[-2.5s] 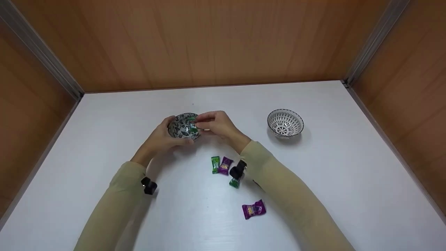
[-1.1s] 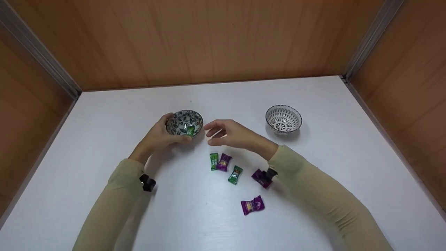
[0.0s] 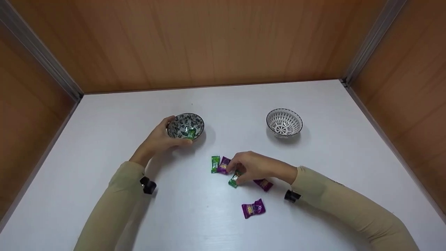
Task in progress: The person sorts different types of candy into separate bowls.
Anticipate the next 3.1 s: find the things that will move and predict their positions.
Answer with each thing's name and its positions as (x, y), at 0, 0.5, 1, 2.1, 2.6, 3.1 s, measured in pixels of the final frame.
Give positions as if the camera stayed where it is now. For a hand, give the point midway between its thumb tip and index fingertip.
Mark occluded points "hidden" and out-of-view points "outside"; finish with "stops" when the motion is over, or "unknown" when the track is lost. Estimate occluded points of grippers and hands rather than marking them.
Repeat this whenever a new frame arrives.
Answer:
green wrapped candy: (236, 178) (232, 180) (232, 180) (228, 176) (221, 167) (213, 146)
right hand: (229, 179) (230, 182) (230, 183) (225, 181) (220, 170) (211, 149)

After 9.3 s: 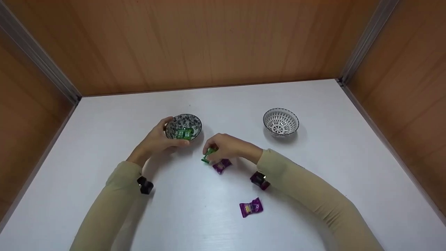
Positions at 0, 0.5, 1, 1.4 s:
green wrapped candy: (209, 155) (205, 144) (201, 134) (197, 130)
right hand: (203, 158) (199, 148) (198, 136) (196, 131)

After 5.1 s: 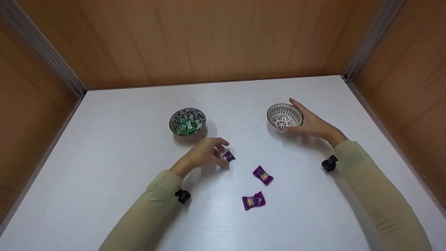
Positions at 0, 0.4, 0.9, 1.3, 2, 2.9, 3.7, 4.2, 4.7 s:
purple wrapped candy: (227, 157) (228, 157) (230, 157) (233, 154) (246, 145) (264, 134) (275, 120) (279, 117) (281, 123)
left hand: (226, 156) (226, 159) (227, 159) (231, 156) (245, 148) (264, 137) (274, 123) (278, 114) (279, 114)

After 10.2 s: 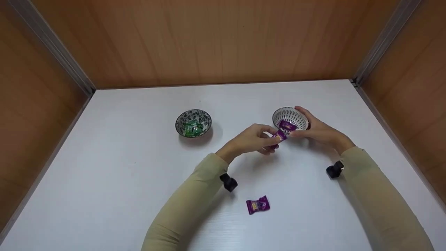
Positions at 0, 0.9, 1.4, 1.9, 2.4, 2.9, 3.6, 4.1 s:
purple wrapped candy: (278, 138) (281, 118) (284, 117) (287, 119) (286, 125) stops
left hand: (278, 141) (279, 118) (283, 116) (285, 117) (283, 117) (283, 119) (277, 146) (270, 175)

